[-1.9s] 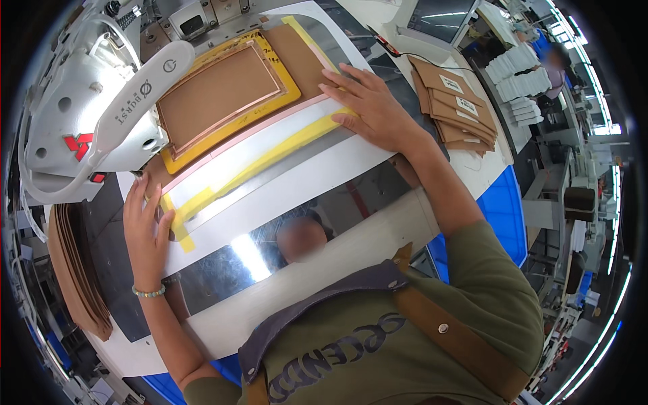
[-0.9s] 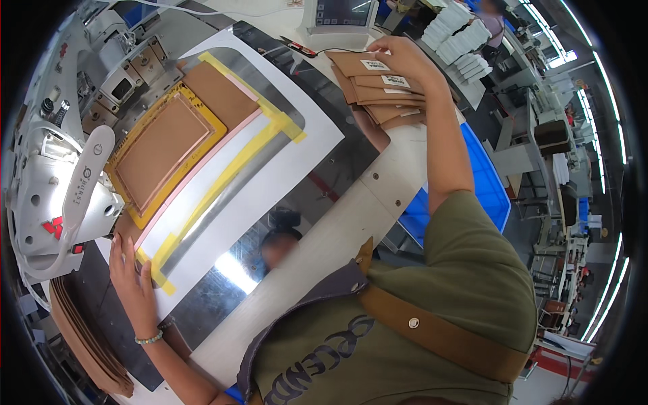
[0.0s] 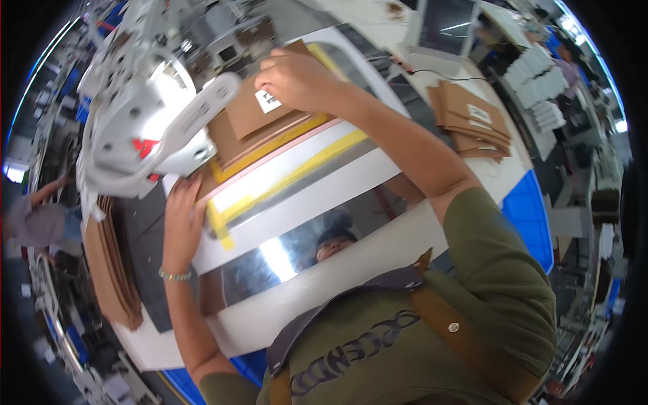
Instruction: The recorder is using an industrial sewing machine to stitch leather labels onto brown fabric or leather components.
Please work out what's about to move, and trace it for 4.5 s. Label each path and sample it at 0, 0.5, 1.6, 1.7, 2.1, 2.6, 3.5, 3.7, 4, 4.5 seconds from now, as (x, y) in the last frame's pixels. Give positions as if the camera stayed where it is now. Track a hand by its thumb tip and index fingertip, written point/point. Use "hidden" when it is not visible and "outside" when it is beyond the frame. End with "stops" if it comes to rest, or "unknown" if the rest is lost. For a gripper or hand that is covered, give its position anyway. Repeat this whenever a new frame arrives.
brown pocket piece with white label: (265, 103) (242, 126) (265, 115) (249, 119) (258, 112) (254, 110) (259, 108) (259, 118) (256, 146) (272, 166)
large brown fabric panel: (248, 127) (275, 122) stops
left hand: (201, 204)/(198, 180) (196, 179)/(194, 167) (212, 140)/(213, 127) (180, 162)/(180, 148) (204, 148)/(209, 132) (194, 146)/(192, 120) (200, 150)/(203, 138) (193, 159)/(197, 150) (183, 170)/(181, 159) (187, 201)/(193, 191)
right hand: (267, 89)/(264, 93) (249, 119)/(240, 123) (248, 145)/(234, 149) (233, 150)/(219, 155) (241, 151)/(221, 163) (245, 149)/(223, 161) (236, 153)/(224, 164) (234, 141)/(221, 146) (233, 148)/(221, 156) (241, 166)/(230, 172)

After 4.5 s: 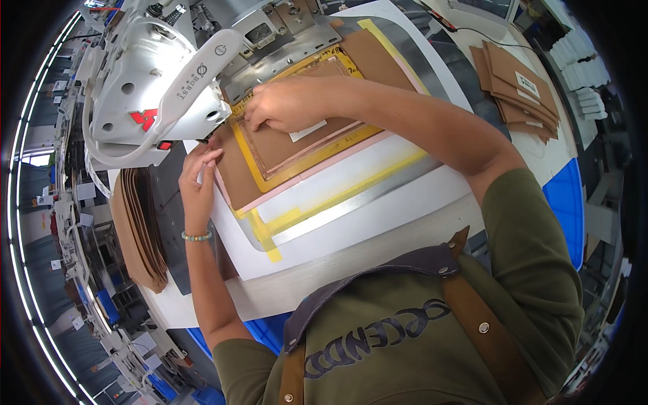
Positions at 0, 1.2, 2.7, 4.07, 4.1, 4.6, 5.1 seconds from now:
brown pocket piece with white label: (302, 124) (306, 110) (300, 113) (239, 146) (237, 147) (241, 154) (235, 151)
left hand: (212, 160)/(218, 150) (274, 153)/(270, 122) (279, 153)/(275, 122) (275, 150)/(268, 126) (274, 149)/(267, 126) (241, 175)/(242, 151) (269, 195)/(268, 164)
right hand: (268, 123)/(257, 130) (361, 92)/(337, 80) (359, 92)/(340, 81) (292, 122)/(272, 114) (290, 123)/(270, 115) (320, 112)/(299, 109) (286, 132)/(265, 133)

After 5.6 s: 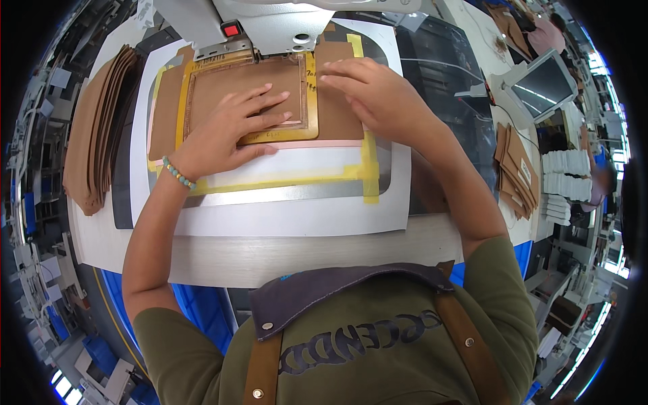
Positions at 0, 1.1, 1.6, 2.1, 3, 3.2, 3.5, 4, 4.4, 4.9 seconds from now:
brown pocket piece with white label: (246, 89) (247, 67) (247, 60) (247, 60) (247, 60) (338, 45) (245, 83) (164, 197) stops
large brown fabric panel: (249, 95) (249, 95) (249, 95) (249, 95) (347, 48) (345, 45) (249, 79) (172, 178) (171, 176) (163, 183)
left hand: (271, 151)/(286, 119) (276, 95)/(284, 72) (209, 75)/(220, 60) (171, 91)/(170, 73) (258, 70)/(253, 70) (252, 67)/(245, 70) (173, 134)/(177, 104) (117, 228)/(104, 227) (115, 227)/(119, 231) (124, 228)/(117, 222)
right hand: (353, 96)/(327, 83) (375, 84)/(363, 77) (374, 87)/(360, 79) (399, 98)/(384, 88) (340, 140)/(331, 130) (341, 138)/(332, 129) (351, 128)/(339, 114) (357, 121)/(342, 108) stops

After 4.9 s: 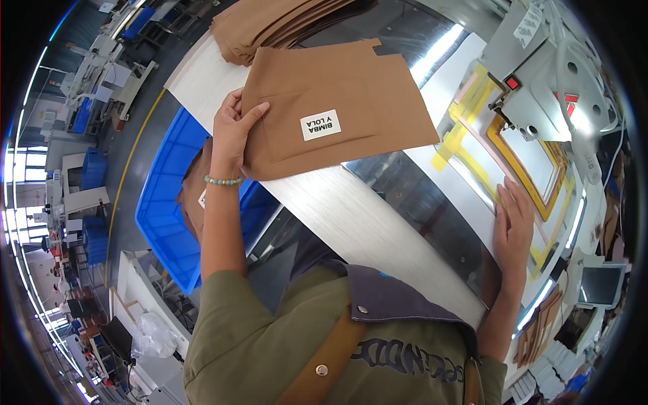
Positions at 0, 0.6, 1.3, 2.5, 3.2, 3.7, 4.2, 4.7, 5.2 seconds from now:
brown pocket piece with white label: (320, 115) (330, 121) (326, 114) (220, 177) hidden hidden hidden hidden hidden
large brown fabric panel: (334, 106) (342, 110) (336, 107) (218, 177) hidden hidden hidden hidden hidden
thin white translucent sheet: (481, 159) (481, 159) (481, 159) (481, 159) (481, 159) (483, 175) (483, 171) (478, 166) (522, 152)
left hand: (267, 102)/(260, 91) (278, 111)/(274, 108) (250, 102)/(268, 97) (227, 190)/(205, 170) (467, 163)/(475, 149) (473, 175)/(477, 158) (480, 167)/(474, 162) (477, 172)/(478, 164) (461, 146)/(476, 128)
right hand: (504, 208)/(501, 187) (504, 207)/(502, 187) (503, 208)/(501, 187) (503, 211)/(503, 192) (506, 238)/(515, 216) (515, 201)/(518, 184) (495, 178)/(496, 175) (501, 174)/(496, 168) (544, 158)/(541, 153)

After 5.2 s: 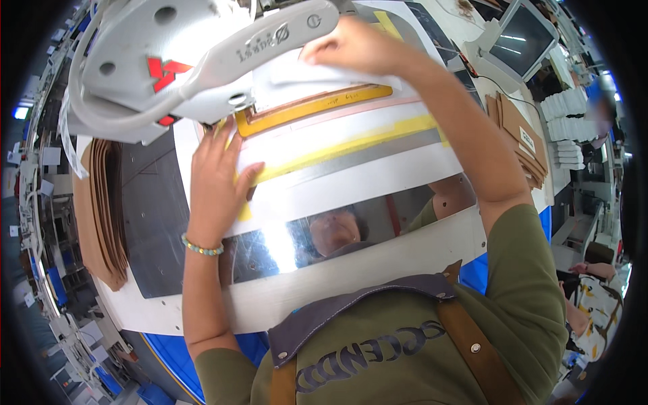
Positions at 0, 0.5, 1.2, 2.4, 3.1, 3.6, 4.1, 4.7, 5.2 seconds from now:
thin white translucent sheet: (309, 71) (287, 91) (292, 83) (296, 81) (305, 77) stops
left hand: (251, 162)/(240, 136) (269, 169)/(243, 135) (265, 163)/(243, 127) (262, 164)/(240, 127) (269, 166)/(240, 126) (264, 167)/(237, 127) (264, 164)/(239, 127) (260, 164)/(237, 124) (259, 161)/(238, 125)
right hand: (315, 56)/(312, 55) (277, 98)/(268, 101) (310, 85)/(307, 81) (305, 67)/(288, 68) (351, 71)/(345, 69) (357, 69)/(349, 75) (353, 69)/(351, 72) (368, 80)/(361, 80) (354, 54)/(350, 54)

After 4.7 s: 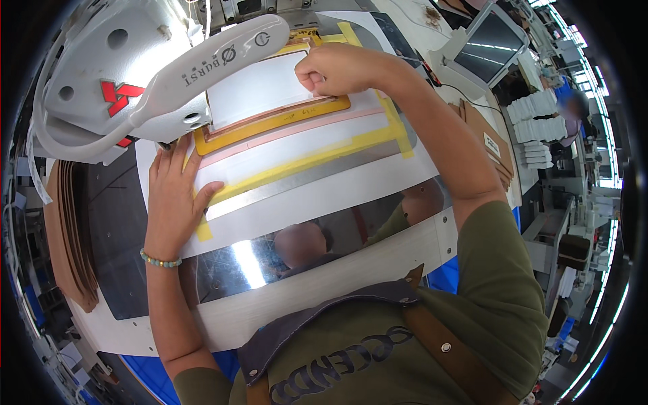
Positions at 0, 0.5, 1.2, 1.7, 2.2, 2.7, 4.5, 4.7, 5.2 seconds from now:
large brown fabric panel: (62, 238) (62, 238) (62, 238) (57, 241) (57, 235) (55, 234) (133, 188) (141, 187) (143, 184)
left hand: (220, 181)/(197, 141) (218, 179)/(198, 141) (198, 187)/(176, 149) (65, 219)/(66, 219) (63, 216)/(63, 214) (63, 216)/(64, 212) (104, 250)/(85, 237) (101, 249)/(85, 233) (111, 257)/(107, 245)
right hand: (328, 92)/(321, 93) (315, 66)/(311, 66) (252, 113)/(242, 100) (315, 91)/(303, 89) (312, 96)/(302, 93) (310, 97)/(299, 96) (230, 197)/(229, 201) (244, 183)/(245, 186) (237, 184)/(231, 183)

